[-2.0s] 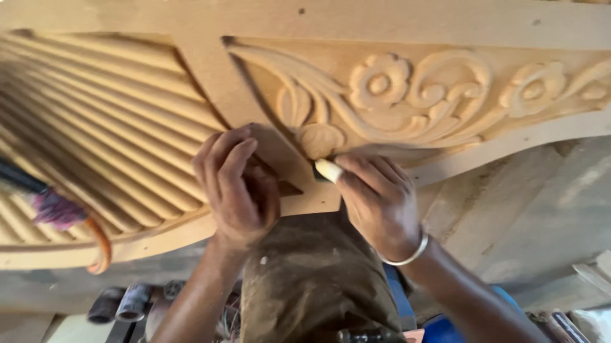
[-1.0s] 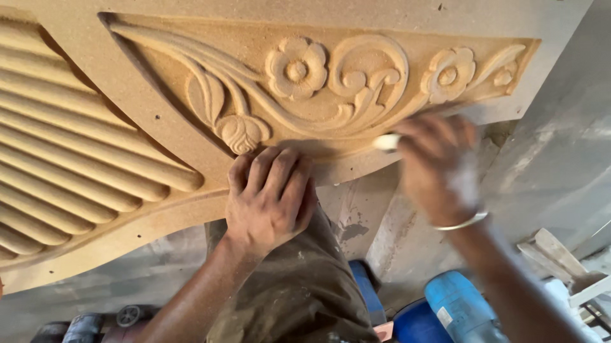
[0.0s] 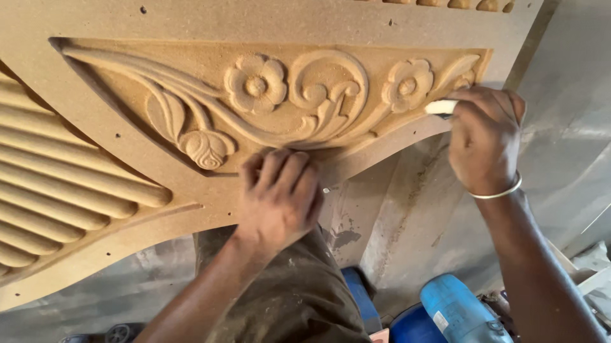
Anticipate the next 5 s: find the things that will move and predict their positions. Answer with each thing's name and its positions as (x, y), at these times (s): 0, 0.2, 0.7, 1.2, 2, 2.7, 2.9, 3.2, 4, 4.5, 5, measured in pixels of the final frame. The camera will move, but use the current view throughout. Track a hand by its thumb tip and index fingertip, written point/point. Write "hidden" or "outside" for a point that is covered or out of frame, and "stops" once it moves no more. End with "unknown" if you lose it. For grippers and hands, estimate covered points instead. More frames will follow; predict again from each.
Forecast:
white sanding sponge: (441, 107) (370, 138) (367, 142) (409, 122) (456, 92) (457, 77) (437, 81) (396, 106) (401, 109) (456, 73) (437, 61)
small dark sandpaper piece: (445, 116) (372, 148) hidden hidden hidden hidden hidden hidden hidden (510, 51) hidden
left hand: (318, 185)/(315, 167) (321, 184)/(320, 161) (321, 181)/(320, 161) (321, 180)/(321, 157) (350, 162)/(355, 124) (350, 99)/(358, 59) (347, 106)/(355, 61) (343, 100)/(350, 55) (340, 99)/(347, 58) (336, 86)/(334, 52) (326, 81)/(310, 34)
right hand: (429, 127)/(416, 126) (397, 135)/(393, 141) (400, 125)/(392, 131) (416, 126)/(407, 126) (474, 110)/(476, 103) (463, 97)/(461, 81) (442, 90)/(436, 80) (439, 97)/(430, 89) (430, 108)/(425, 97) (474, 68)/(465, 65) (443, 73)/(447, 71)

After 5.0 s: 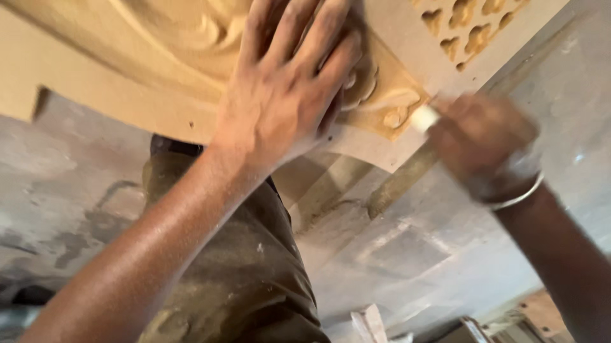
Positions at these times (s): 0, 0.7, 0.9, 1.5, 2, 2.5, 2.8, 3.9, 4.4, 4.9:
white sanding sponge: (424, 118) (389, 148) (391, 140) (414, 113) (413, 113) (406, 159) (391, 170) hidden hidden (486, 208)
small dark sandpaper piece: hidden hidden hidden (429, 105) (432, 109) (420, 177) (387, 163) (442, 163) (444, 165) (446, 167)
left hand: (333, 89)/(346, 35) (334, 96)/(343, 27) (331, 95)/(343, 26) (331, 86)/(343, 22) (324, 89)/(337, 25) (349, 108)/(358, 65) (392, 153)/(398, 132) (451, 175)/(449, 153) (443, 145)/(444, 141) (451, 171)/(453, 158)
right hand: (424, 131)/(429, 131) (405, 138)/(402, 130) (407, 136)/(403, 133) (408, 124)/(404, 122) (402, 121)/(406, 126) (401, 176)/(398, 161) (391, 188)/(390, 162) (460, 199)/(438, 201) (458, 196)/(431, 202) (480, 224)/(471, 207)

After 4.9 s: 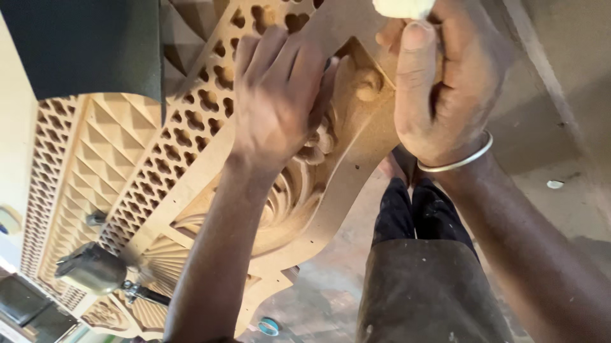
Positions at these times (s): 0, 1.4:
white sanding sponge: (403, 7) (484, 8)
left hand: (341, 53)/(317, 53) (373, 39)/(351, 38)
right hand: (429, 29)/(404, 30) (489, 30)/(472, 31)

